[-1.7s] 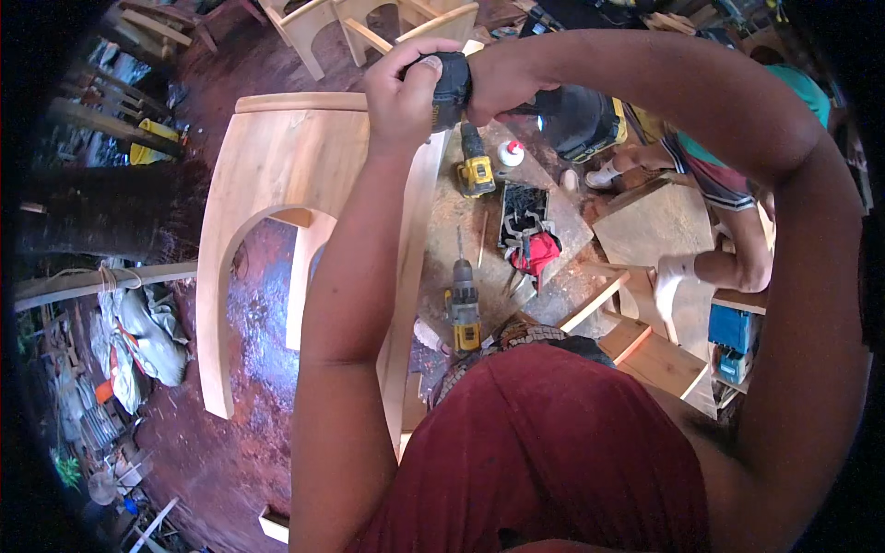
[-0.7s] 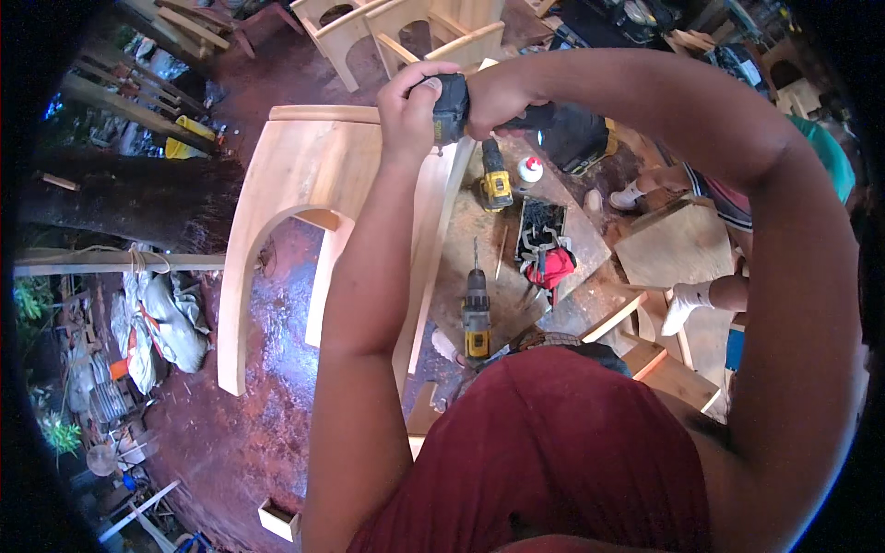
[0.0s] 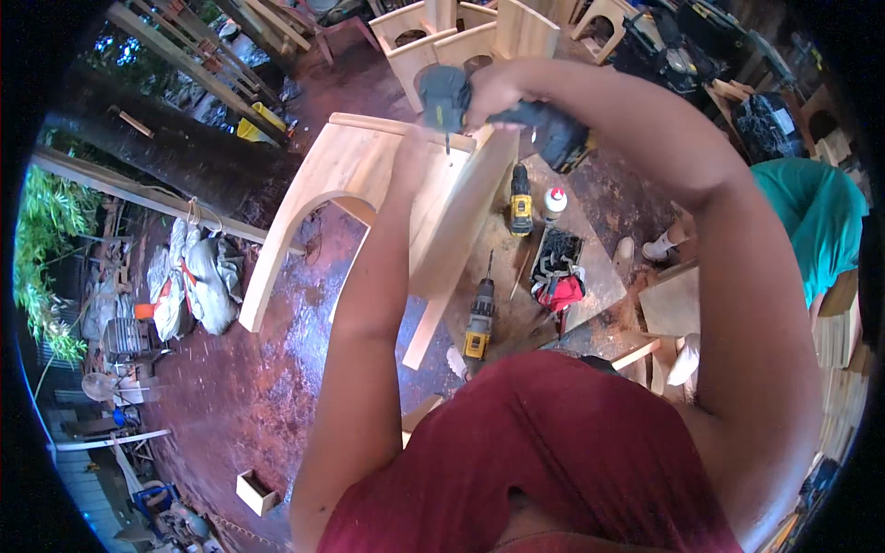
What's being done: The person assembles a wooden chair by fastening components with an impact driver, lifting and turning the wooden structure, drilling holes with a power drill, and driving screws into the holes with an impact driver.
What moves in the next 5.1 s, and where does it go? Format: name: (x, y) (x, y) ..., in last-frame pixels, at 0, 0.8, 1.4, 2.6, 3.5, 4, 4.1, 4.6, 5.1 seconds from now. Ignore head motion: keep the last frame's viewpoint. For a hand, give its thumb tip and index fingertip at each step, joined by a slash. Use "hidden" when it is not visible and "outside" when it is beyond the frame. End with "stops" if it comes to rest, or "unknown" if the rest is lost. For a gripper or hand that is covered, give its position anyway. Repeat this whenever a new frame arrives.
wooden chair with arched sides: (380, 187) (407, 216) (407, 214) (390, 214) (411, 226) (385, 202) (372, 206) (346, 198) (390, 210)
dark gray impact driver: (448, 100) (574, 302) (510, 317) (517, 318) stops
left hand: (420, 125)/(434, 108) (380, 293)/(368, 271) (381, 316)/(365, 302) (326, 290)/(333, 285) (417, 300)/(423, 294) (367, 259)/(362, 252) (347, 255)/(339, 249) (278, 237)/(283, 230) (310, 241)/(322, 235)
right hand: (486, 129)/(497, 126) (552, 317)/(563, 304) (517, 314)/(512, 306) (451, 179)/(459, 171) (432, 129)/(455, 126) (363, 130)/(395, 118) (346, 129)/(369, 114) (281, 95)/(303, 85) (294, 119)/(305, 109)

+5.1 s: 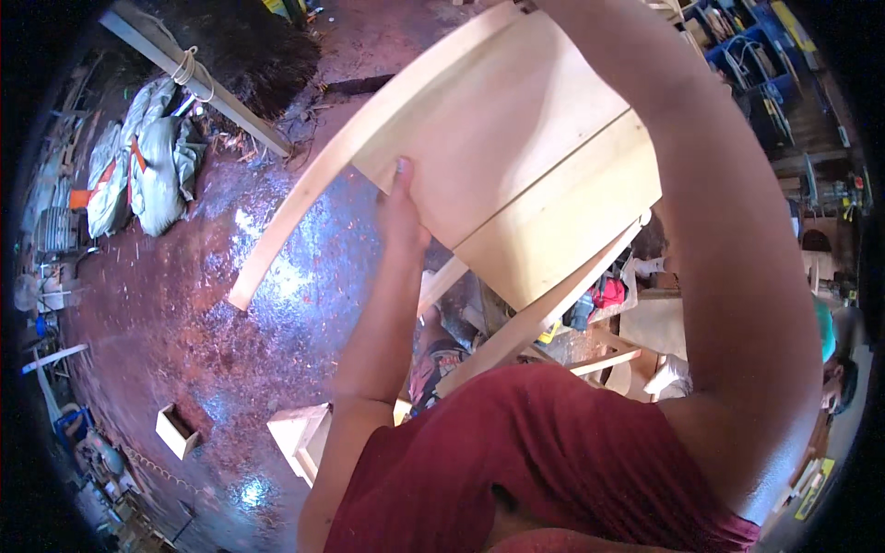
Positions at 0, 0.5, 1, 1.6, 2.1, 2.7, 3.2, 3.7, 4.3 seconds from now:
wooden chair with arched sides: (498, 152) (505, 141) (530, 140) (463, 127) (450, 156) (493, 174) (540, 181) (540, 170) (559, 198)
left hand: (405, 156)/(406, 150) (422, 156)/(403, 144) (411, 142)/(402, 129) (298, 131)/(316, 126) (328, 162)/(356, 172) (405, 145)/(417, 172) (367, 140)/(379, 166) (345, 103)/(326, 120) (395, 127)/(366, 148)
right hand: outside outside (636, 176)/(616, 174) (595, 89)/(569, 69) outside outside outside/(559, 4) (582, 52)/(588, 69) (596, 98)/(588, 108)

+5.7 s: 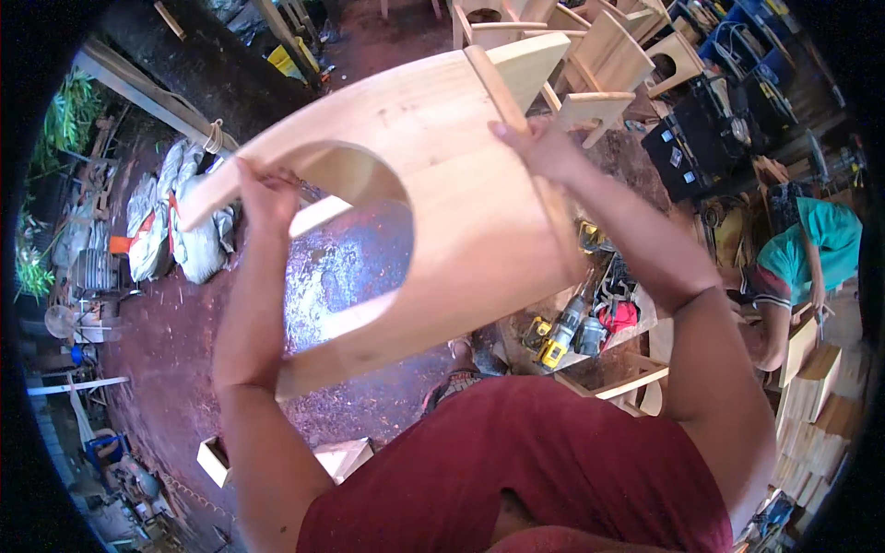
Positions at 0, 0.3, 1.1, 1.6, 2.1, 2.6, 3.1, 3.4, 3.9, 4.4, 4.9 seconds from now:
wooden chair with arched sides: (436, 200) (327, 232) (348, 282) (442, 253) (472, 237) (499, 198) (506, 203) (512, 213) stops
large yellow and gray DeWalt drill: (563, 333) (563, 333) (563, 333) (563, 333) (563, 333) (563, 333) (563, 333) (563, 333) (565, 322) (530, 328) (577, 317)
left hand: (237, 157)/(259, 151) (155, 93)/(185, 76) (213, 149)/(278, 134) (552, 94)/(540, 119) (587, 102)/(568, 121) (594, 184)/(585, 146) (560, 204)/(554, 168) (594, 277)/(596, 247) (584, 324)/(563, 298) (555, 321)/(537, 303) (600, 326)/(584, 309)
right hand: (490, 133)/(504, 145) (401, 264)/(401, 241) (448, 284)/(448, 292) (482, 297)/(468, 304) (511, 283)/(486, 285) (579, 243)/(563, 230) (621, 279)/(611, 267) (646, 318)/(643, 304) (592, 326)/(591, 318) (610, 299)/(605, 300) (610, 247)/(606, 254)

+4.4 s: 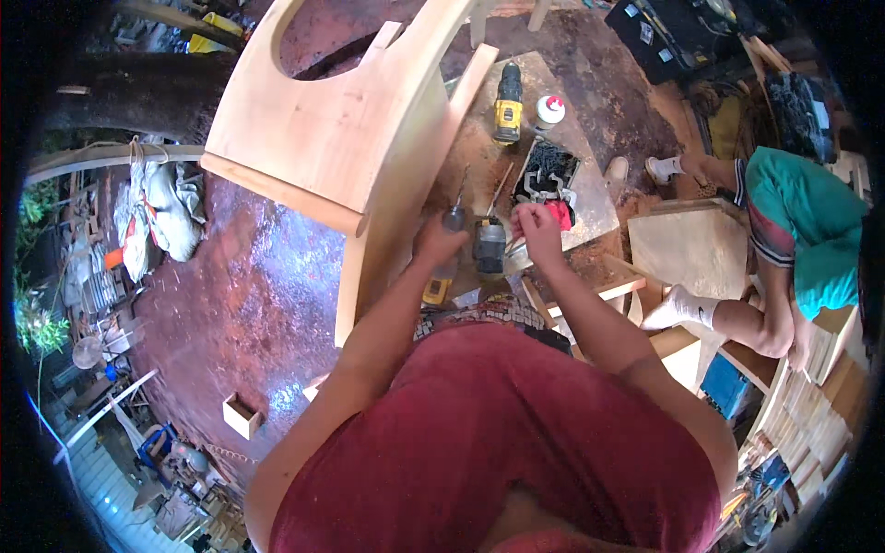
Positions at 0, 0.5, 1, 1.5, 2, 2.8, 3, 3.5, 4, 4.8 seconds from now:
large yellow and gray DeWalt drill: (445, 242) (457, 232) (452, 240) (445, 230) (566, 244) (275, 130) (263, 136) (274, 128) (251, 130) (266, 114)
left hand: (466, 233)/(449, 213) (475, 245)/(461, 223) (465, 256)/(452, 232) (460, 255)/(441, 231) (400, 193)/(412, 181) (348, 155)/(386, 141) (354, 157)/(390, 146) (349, 159)/(386, 144) (232, 161)/(253, 104) (266, 172)/(284, 63)
right hand: (518, 204)/(515, 206) (471, 142)/(471, 152) (466, 155)/(473, 161) (508, 206)/(507, 155) (576, 236)/(549, 215) (316, 190)/(344, 128) (286, 209)/(328, 137) (312, 187)/(344, 125) (303, 175)/(348, 152) (311, 181)/(359, 160)

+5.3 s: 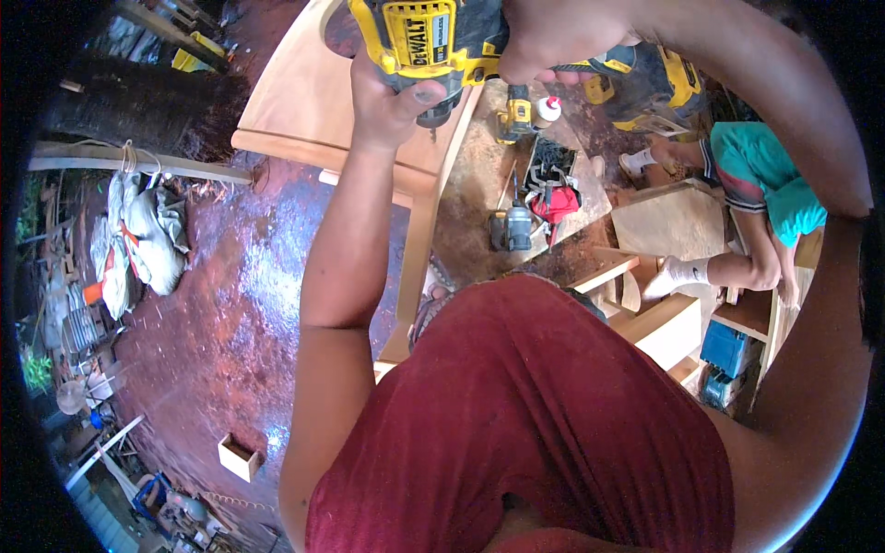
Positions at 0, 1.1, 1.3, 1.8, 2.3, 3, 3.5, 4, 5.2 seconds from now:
large yellow and gray DeWalt drill: (426, 44) (457, 43) (480, 40) (480, 42) (481, 42) (474, 42) (472, 41) (473, 47) (466, 44)
left hand: (435, 91)/(426, 16) (458, 46)/outside (475, 56)/outside (442, 68)/outside (454, 77)/outside (456, 71)/(457, 2) (455, 74)/(455, 4) (447, 84)/(444, 10) (448, 77)/(451, 8)
right hand: (514, 84)/(537, 80) (512, 99)/(521, 97) (528, 114)/(525, 107) (519, 116)/(502, 103) (524, 112)/(491, 86) (509, 112)/(493, 97) (503, 114)/(486, 96) (487, 117)/(469, 96) (510, 114)/(506, 109)

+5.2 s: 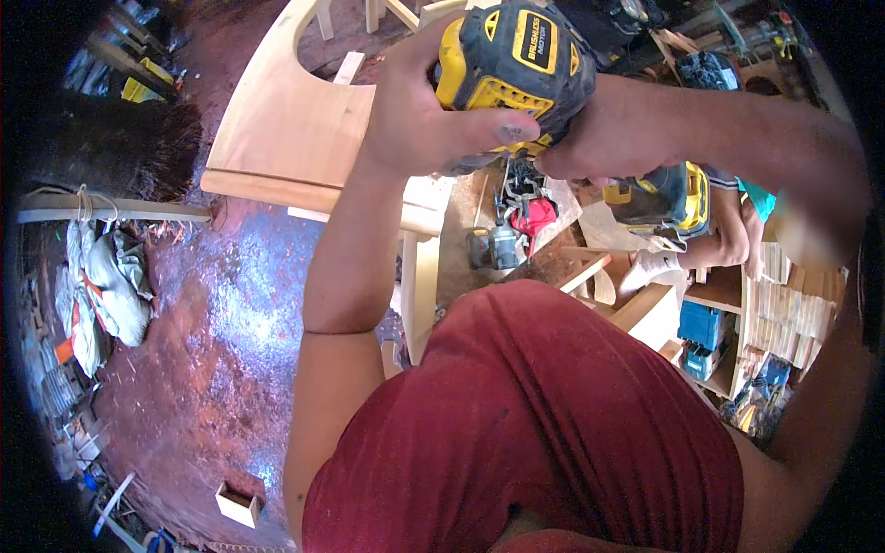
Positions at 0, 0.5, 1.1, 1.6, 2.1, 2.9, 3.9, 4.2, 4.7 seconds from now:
wooden chair with arched sides: (321, 138) (321, 138) (321, 138) (321, 138) (321, 138) (368, 133) (366, 140) (365, 135) (356, 137)
large yellow and gray DeWalt drill: (509, 83) (497, 88) (487, 85) (496, 75) (655, 46) (641, 177) (636, 186) (636, 189) (619, 174)
left hand: (507, 127)/(492, 39) (519, 118)/(510, 36) (502, 92)/(497, 32) (395, 46)/(428, 7) (482, 215)/(466, 177) (412, 172)/(412, 158) (423, 191)/(425, 172) (418, 182)/(419, 169) (411, 194)/(417, 179)
right hand: (551, 162)/(538, 152) (544, 165)/(554, 164) (535, 152)/(547, 152) (543, 141)/(568, 148) (687, 131)/(695, 131) (635, 226)/(631, 220) (630, 237)/(627, 230) (627, 240)/(623, 233) (616, 227)/(616, 222)

